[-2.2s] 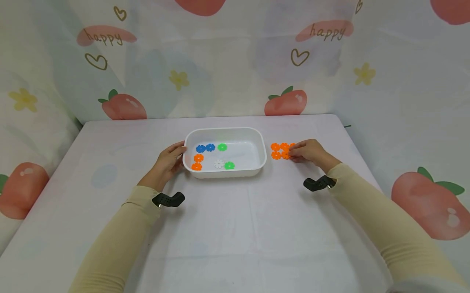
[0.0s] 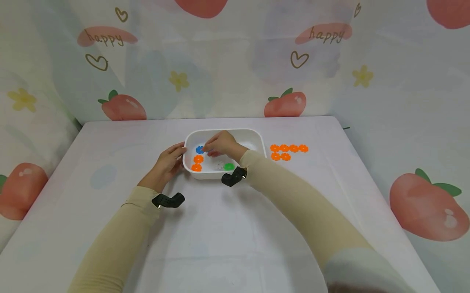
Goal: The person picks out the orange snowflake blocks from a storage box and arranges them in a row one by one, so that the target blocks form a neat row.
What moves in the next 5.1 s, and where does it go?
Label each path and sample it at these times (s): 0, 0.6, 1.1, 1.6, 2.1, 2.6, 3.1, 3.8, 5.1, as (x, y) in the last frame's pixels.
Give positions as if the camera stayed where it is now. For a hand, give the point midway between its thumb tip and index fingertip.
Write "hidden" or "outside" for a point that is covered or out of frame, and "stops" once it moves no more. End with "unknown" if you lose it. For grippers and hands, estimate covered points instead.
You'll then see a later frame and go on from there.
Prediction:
orange snowflake block: (198, 160) (198, 160) (198, 160) (198, 159) (199, 158) (199, 158) (200, 157) (213, 152) (231, 150)
right hand: (213, 149) (207, 154) (207, 156) (207, 158) (208, 158) (209, 157) (209, 155) (223, 149) (242, 147)

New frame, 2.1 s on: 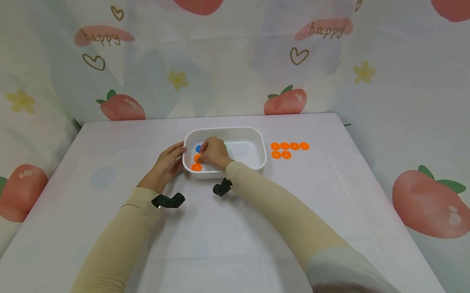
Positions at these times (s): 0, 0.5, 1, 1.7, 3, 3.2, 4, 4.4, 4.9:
orange snowflake block: (198, 158) (199, 157) (200, 157) (213, 151) (231, 149) (236, 146) (250, 141) (257, 141) (263, 142)
right hand: (208, 157) (209, 156) (209, 154) (223, 148) (242, 146) (246, 144) (261, 139) (268, 139) (274, 140)

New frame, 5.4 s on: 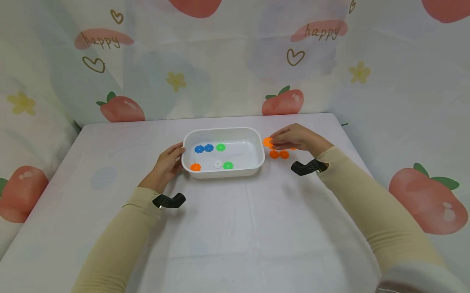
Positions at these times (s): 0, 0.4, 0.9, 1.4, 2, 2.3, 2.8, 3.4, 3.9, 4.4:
orange snowflake block: (268, 142) (276, 144) (287, 147) (292, 149) (295, 152) stops
right hand: (279, 139) (287, 141) (297, 144) (303, 147) (306, 150) (306, 151) (308, 151) (290, 136) (260, 132) (231, 141)

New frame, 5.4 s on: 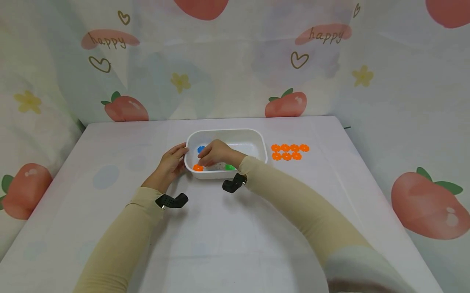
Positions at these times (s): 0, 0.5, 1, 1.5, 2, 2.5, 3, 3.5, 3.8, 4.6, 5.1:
orange snowflake block: (198, 168) (198, 168) (198, 167) (198, 167) (199, 165) (199, 164) (205, 157) (213, 156) (219, 154) (229, 151) (232, 147)
right hand: (207, 161) (208, 164) (207, 166) (209, 165) (209, 164) (209, 161) (216, 156) (225, 155) (230, 152) (239, 148) (242, 146)

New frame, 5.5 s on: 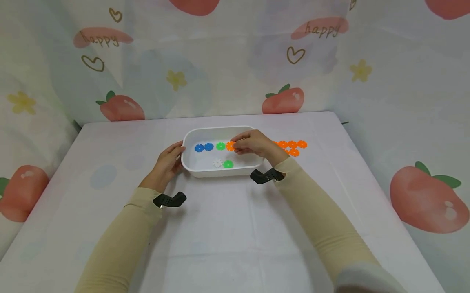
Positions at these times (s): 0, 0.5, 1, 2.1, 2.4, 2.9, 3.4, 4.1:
orange snowflake block: (231, 146) (238, 145) (249, 146) (277, 141) (289, 142) (302, 146) (305, 151) (304, 152)
right hand: (241, 144) (249, 143) (259, 144) (288, 138) (298, 139) (312, 143) (316, 148) (316, 149)

